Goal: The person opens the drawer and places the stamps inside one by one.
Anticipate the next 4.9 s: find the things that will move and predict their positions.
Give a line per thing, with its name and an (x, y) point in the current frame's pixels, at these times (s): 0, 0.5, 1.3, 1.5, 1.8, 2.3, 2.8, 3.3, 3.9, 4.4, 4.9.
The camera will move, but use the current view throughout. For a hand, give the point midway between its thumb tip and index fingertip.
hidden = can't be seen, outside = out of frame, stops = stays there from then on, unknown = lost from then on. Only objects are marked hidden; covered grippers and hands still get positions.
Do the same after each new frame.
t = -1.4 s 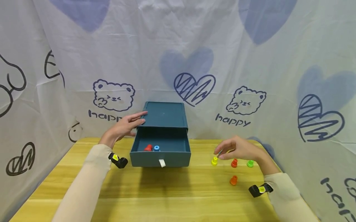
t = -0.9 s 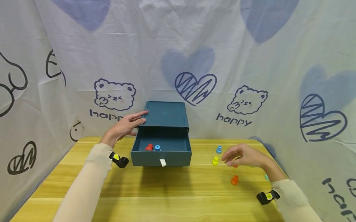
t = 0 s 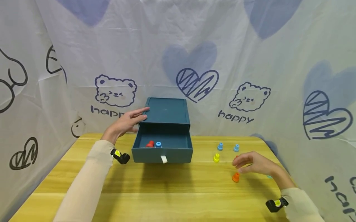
orange stamp: (236, 178) (236, 178) (236, 178) (236, 178) (235, 178) (235, 177) (234, 174) (227, 168) (217, 161) (211, 154) (208, 141)
right hand: (231, 165) (233, 167) (232, 170) (232, 171) (230, 172) (230, 173) (230, 171) (223, 165) (213, 158) (206, 151) (204, 140)

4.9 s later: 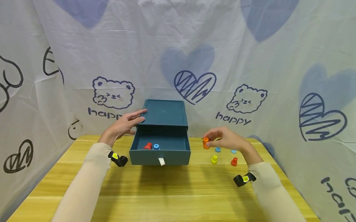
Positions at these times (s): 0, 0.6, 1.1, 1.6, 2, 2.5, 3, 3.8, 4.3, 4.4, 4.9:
orange stamp: (206, 143) (202, 137) (198, 133) (188, 130) (181, 130) (175, 133) (171, 138) (172, 144) stops
right hand: (202, 141) (199, 136) (196, 132) (187, 129) (180, 129) (174, 132) (171, 136) (171, 139) (173, 135) (173, 134) (175, 133)

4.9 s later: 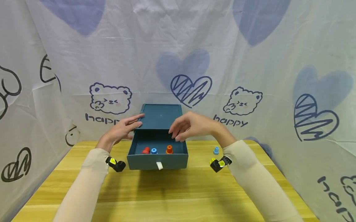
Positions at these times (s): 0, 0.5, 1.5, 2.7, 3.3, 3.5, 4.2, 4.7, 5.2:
right hand: (173, 136) (174, 144) (171, 163) (159, 167) (158, 168) (158, 167) (158, 166) (157, 164) (157, 161)

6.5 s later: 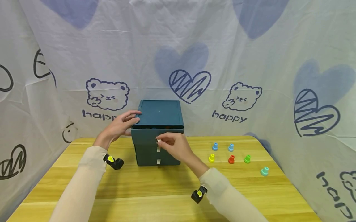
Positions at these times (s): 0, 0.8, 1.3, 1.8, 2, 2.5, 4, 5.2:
right hand: (157, 139) (157, 136) (157, 136) (158, 143) (159, 145) (158, 147) stops

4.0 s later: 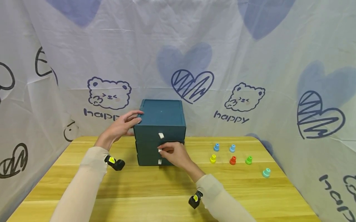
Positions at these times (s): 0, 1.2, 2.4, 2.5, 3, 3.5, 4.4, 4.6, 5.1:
right hand: (159, 149) (158, 149) (157, 155) stops

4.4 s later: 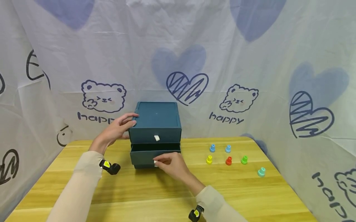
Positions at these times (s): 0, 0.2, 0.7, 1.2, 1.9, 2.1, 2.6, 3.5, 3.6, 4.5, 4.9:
teal drawer with white pull tab: (155, 157) (155, 156) (155, 157) (155, 156) (155, 157) (155, 158) (155, 159) (155, 162) (155, 164) (155, 168) (155, 170)
right hand: (154, 159) (154, 159) (154, 159) (155, 159) (155, 160) (154, 161) (154, 163) (154, 168) (154, 168) (154, 174) (154, 177)

